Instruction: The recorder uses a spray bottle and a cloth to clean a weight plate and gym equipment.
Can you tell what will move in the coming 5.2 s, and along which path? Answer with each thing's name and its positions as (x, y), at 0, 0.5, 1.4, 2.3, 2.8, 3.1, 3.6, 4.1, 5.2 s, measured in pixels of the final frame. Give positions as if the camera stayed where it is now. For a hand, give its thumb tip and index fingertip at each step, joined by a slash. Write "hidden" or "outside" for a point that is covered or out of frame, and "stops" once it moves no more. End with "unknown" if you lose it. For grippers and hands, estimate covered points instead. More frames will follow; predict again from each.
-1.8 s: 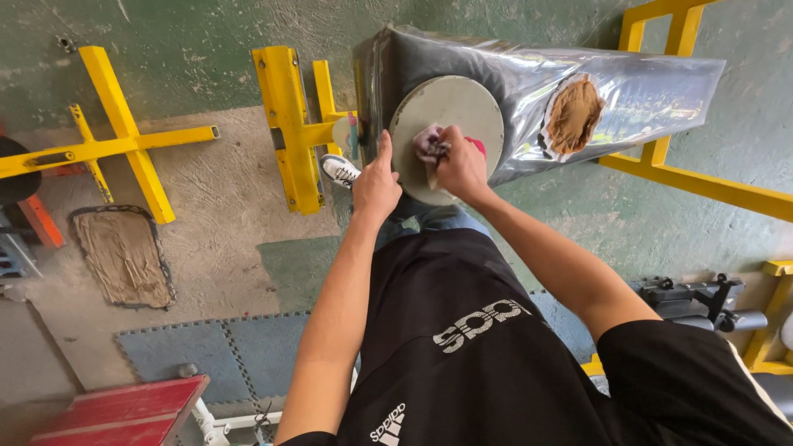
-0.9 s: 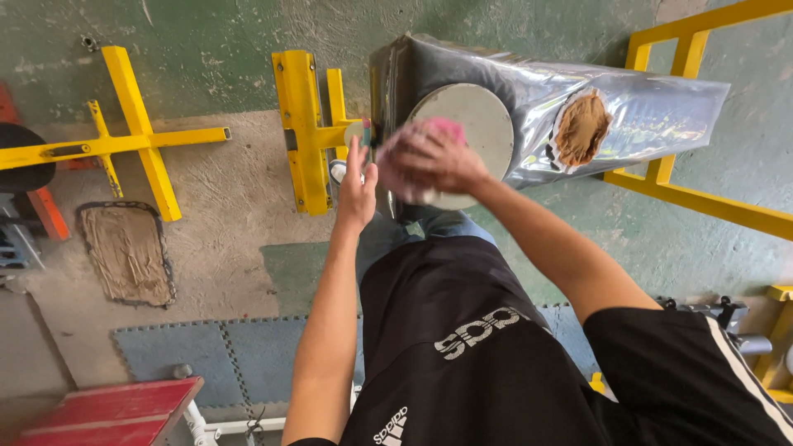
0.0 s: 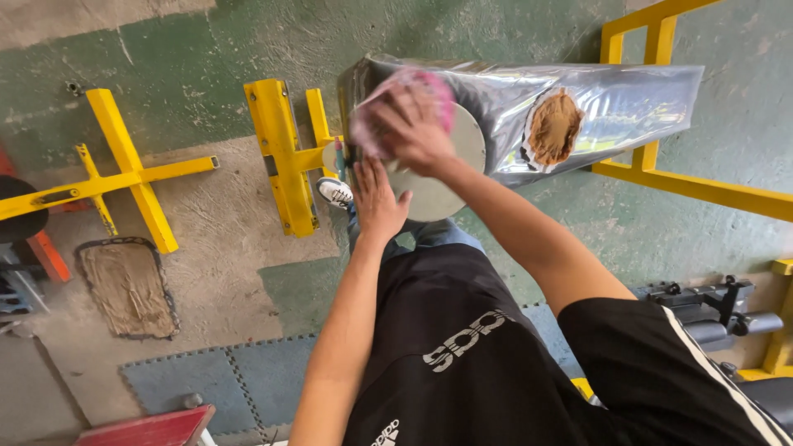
grey-green weight plate: (429, 161) (429, 161) (429, 161) (438, 163) (452, 166) (456, 167) (456, 161) (433, 169) (225, 323)
pink cleaning cloth: (399, 111) (489, 135) (452, 168) (483, 137) (511, 145) (516, 155) (517, 155) (477, 155) (151, 354)
left hand: (410, 191)/(370, 155) (414, 194)/(379, 147) (398, 164)/(387, 149) (412, 159)/(373, 159) (435, 164)/(383, 148) (435, 168)/(389, 153) (437, 153)/(394, 156) (391, 173)/(387, 170) (147, 403)/(171, 389)
right hand: (389, 143)/(376, 118) (479, 140)/(486, 113) (437, 190)/(436, 160) (488, 144)/(494, 116) (498, 139)/(500, 148) (502, 155)/(502, 144) (506, 147)/(507, 141) (464, 158)/(474, 150) (147, 363)/(148, 353)

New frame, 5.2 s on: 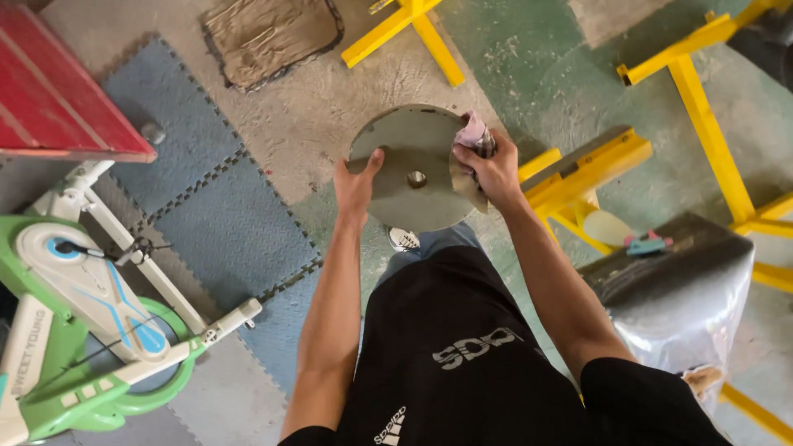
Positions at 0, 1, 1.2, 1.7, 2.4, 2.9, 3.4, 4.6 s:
grey-green weight plate: (415, 170) (317, 62) (305, 17) outside (351, 18) (353, 24) (353, 18) outside
pink cleaning cloth: (471, 154) (358, 36) (348, 0) outside (376, 29) (377, 40) (373, 47) (387, 25)
left hand: (381, 152)/(363, 154) (289, 52)/(274, 66) (279, 3)/(276, 15) outside (346, 10)/(342, 12) (352, 13)/(349, 20) outside/(352, 4) outside
right hand: (458, 151)/(466, 147) (342, 32)/(353, 32) outside outside (375, 20)/(382, 19) (374, 37)/(382, 36) (368, 49)/(376, 45) (387, 22)/(397, 11)

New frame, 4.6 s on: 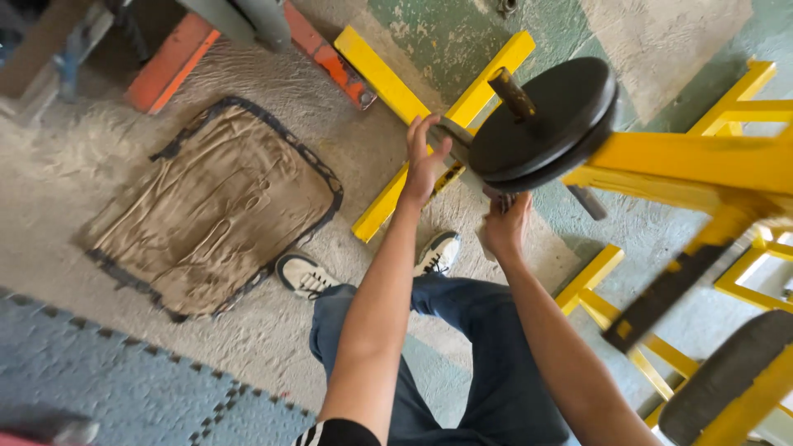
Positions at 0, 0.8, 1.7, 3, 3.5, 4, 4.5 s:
grey-green weight plate: (456, 140) (494, 161) hidden hidden hidden hidden hidden
pink cleaning cloth: (498, 208) (500, 255) (480, 181) hidden (471, 101) (426, 148) (547, 289)
small black weight plate: (539, 119) (539, 119) (541, 87) (510, 79) (489, 69) (460, 73) (471, 188)
left hand: (450, 140)/(438, 119) (509, 224)/(481, 175) (562, 82)/(567, 27) (534, 58)/(521, 59) (517, 40)/(513, 45) (521, 2)/(492, 5) (484, 112)/(438, 86)
right hand: (495, 202)/(512, 184) (502, 255)/(512, 232) (485, 173)/(497, 170) (472, 116)/(479, 111) (466, 75)/(479, 86) (430, 98)/(426, 126) (543, 205)/(533, 243)

